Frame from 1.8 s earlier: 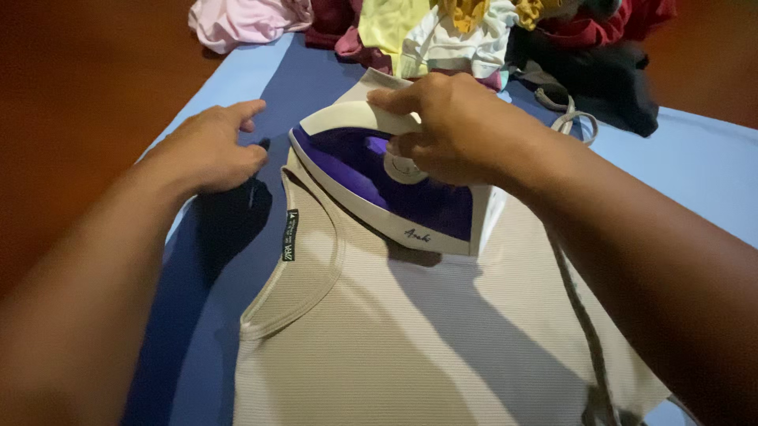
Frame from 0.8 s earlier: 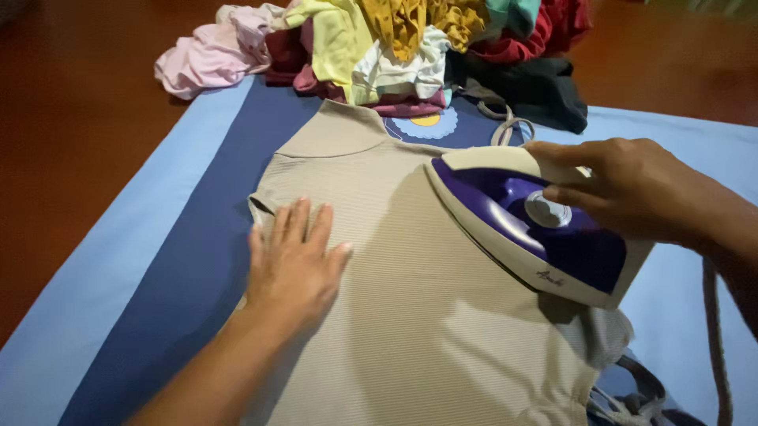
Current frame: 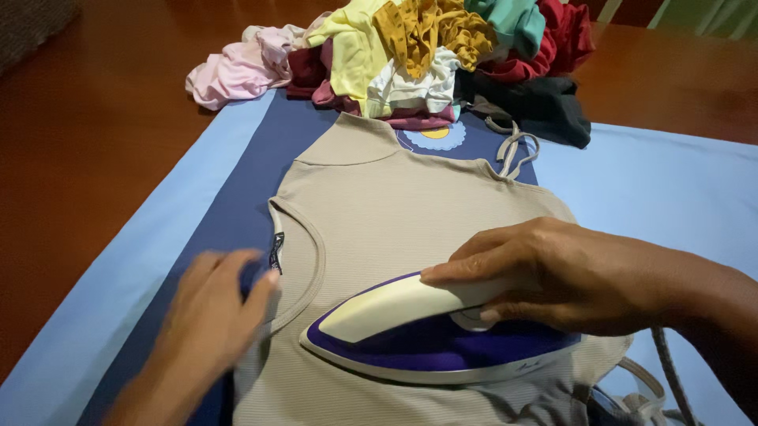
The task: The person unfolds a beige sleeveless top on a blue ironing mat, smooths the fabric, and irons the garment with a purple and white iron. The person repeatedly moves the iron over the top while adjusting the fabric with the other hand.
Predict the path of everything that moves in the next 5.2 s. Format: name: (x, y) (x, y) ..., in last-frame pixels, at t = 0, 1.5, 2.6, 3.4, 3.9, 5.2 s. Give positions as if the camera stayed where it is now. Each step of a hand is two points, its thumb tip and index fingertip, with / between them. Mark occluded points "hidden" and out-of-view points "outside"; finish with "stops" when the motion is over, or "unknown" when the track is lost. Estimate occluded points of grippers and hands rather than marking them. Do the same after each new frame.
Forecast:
purple and white iron: (444, 331) (536, 332) (459, 280) (592, 247) (442, 207) (500, 206)
left hand: (270, 283)/(250, 263) (353, 306)/(353, 265) (350, 316)/(325, 262) (351, 318)/(325, 264) (350, 321)/(325, 264) (351, 324)/(325, 269)
right hand: (493, 319)/(421, 278) (581, 313)/(518, 274) (481, 261)/(443, 218) (620, 223)/(595, 181) (451, 183)/(439, 144) (512, 168)/(509, 146)

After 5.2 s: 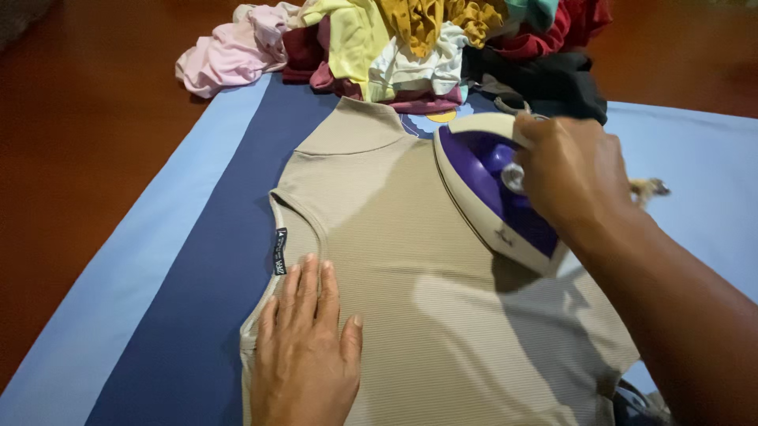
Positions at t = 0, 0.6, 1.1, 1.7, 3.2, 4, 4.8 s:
purple and white iron: (507, 192) (517, 222) (610, 306) (607, 221) (364, 187) (585, 244) (422, 303)
beige ribbed top: (432, 296) (432, 296) (432, 296) (432, 296) (417, 306) (429, 308) (427, 302)
left hand: (355, 317)/(326, 260) (354, 314)/(325, 257) (353, 314)/(324, 257) (353, 314)/(325, 258) (263, 342)/(226, 318) (263, 338)/(236, 344) (225, 342)/(227, 352)
right hand: (521, 152)/(518, 128) (526, 186)/(529, 169) (635, 270)/(638, 229) (636, 186)/(637, 166) (369, 163)/(344, 123) (623, 216)/(592, 187) (475, 271)/(426, 249)

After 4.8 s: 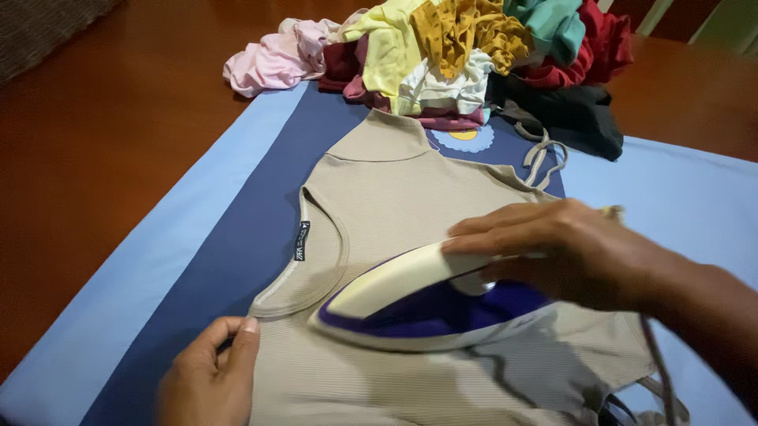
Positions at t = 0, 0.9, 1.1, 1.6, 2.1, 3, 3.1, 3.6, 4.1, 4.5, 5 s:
purple and white iron: (441, 301) (524, 288) (555, 265) (519, 210) (493, 230) (423, 174) (434, 186) (554, 266) (579, 242) (570, 281) (590, 266)
left hand: (252, 322)/(252, 333) (355, 255)/(359, 235) (390, 246)/(390, 217) (382, 212)/(357, 178) (359, 202)/(337, 173) (352, 201)/(334, 171) (353, 201)/(335, 171) (356, 203)/(338, 173) (383, 228)/(369, 186) (375, 259)/(365, 217) (373, 257)/(363, 217)
right hand: (493, 275)/(449, 250) (555, 267)/(520, 231) (581, 244)/(558, 204) (533, 178)/(526, 150) (507, 199)/(497, 167) (427, 149)/(419, 115) (437, 161)/(429, 125) (567, 237)/(558, 197) (591, 215)/(588, 177) (603, 267)/(567, 213) (618, 253)/(591, 203)

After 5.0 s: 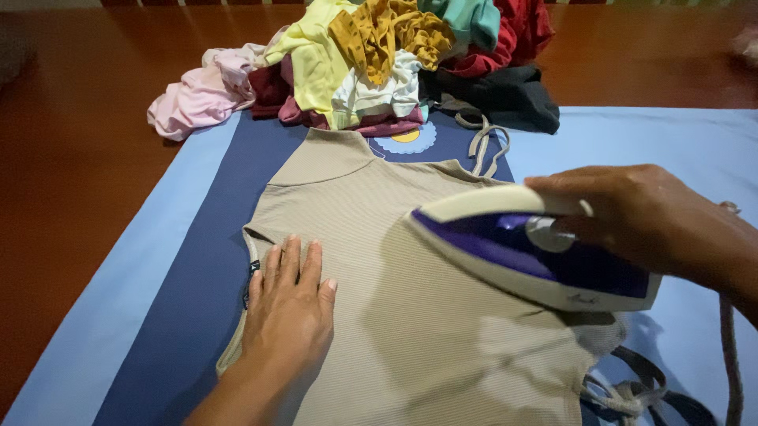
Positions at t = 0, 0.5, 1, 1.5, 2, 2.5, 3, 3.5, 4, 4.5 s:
purple and white iron: (540, 248) (602, 241) (513, 232) (390, 231) (454, 287) (524, 232) (523, 240) (609, 288) (638, 209) (656, 125)
left hand: (330, 280)/(314, 239) (350, 279)/(343, 240) (317, 276)/(297, 234) (301, 280)/(274, 238) (310, 247)/(291, 212) (382, 276)/(357, 233) (380, 276)/(355, 234) (377, 277)/(352, 235) stops
right hand: (563, 231)/(531, 186) (617, 216)/(612, 171) (503, 206)/(499, 170) (374, 205)/(369, 169) (438, 263)/(430, 222) (517, 197)/(522, 159) (488, 193)/(519, 187) (574, 240)/(599, 227) (634, 170)/(641, 170) (705, 108)/(672, 121)

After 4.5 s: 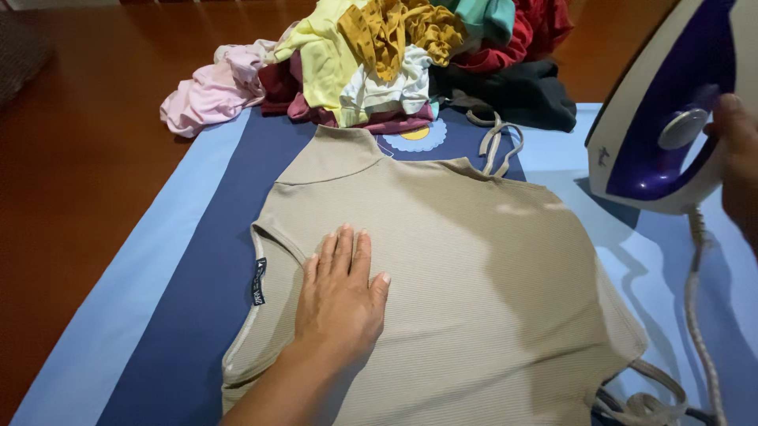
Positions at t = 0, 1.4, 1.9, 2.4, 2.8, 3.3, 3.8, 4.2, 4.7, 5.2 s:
purple and white iron: (675, 118) (655, 156) (655, 156) (655, 156) (655, 156) (655, 156) (655, 156) (672, 147) (637, 118) (461, 243)
beige ribbed top: (415, 310) (415, 310) (419, 303) (405, 262) (406, 265) (400, 264) stops
left hand: (383, 275)/(361, 230) (329, 246)/(300, 206) (303, 195)/(276, 200) (271, 121)/(268, 115) (282, 137)/(267, 116) (400, 277)/(382, 231) (372, 294)/(345, 243) (360, 297)/(335, 249) (328, 296)/(303, 252) (316, 294)/(297, 251)
right hand: (727, 100)/(692, 114) (532, 205)/(541, 178) (506, 198)/(519, 190) (514, 131)/(523, 136) (515, 138)/(529, 110) (419, 262)/(418, 223) (619, 227)/(631, 211) (675, 170)/(715, 149) (645, 125)/(667, 105) (443, 197)/(458, 158)

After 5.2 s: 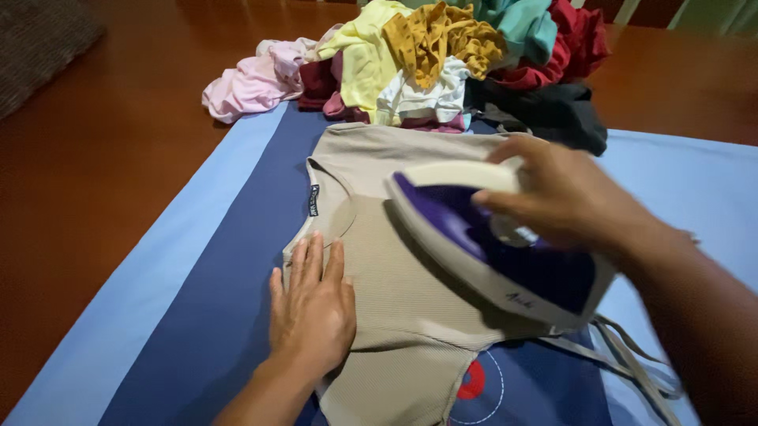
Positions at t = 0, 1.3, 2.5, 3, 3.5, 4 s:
purple and white iron: (500, 243) (591, 232) (438, 292) (364, 285) (512, 284) (521, 323)
left hand: (349, 282)/(333, 241) (304, 265)/(276, 250) (278, 255)/(269, 262) (239, 255)/(247, 269) (291, 278)/(276, 286) (285, 278)/(270, 273)
right hand: (484, 199)/(499, 166) (580, 200)/(574, 165) (430, 269)/(410, 233) (356, 265)/(340, 232) (504, 260)/(493, 225) (553, 300)/(519, 268)

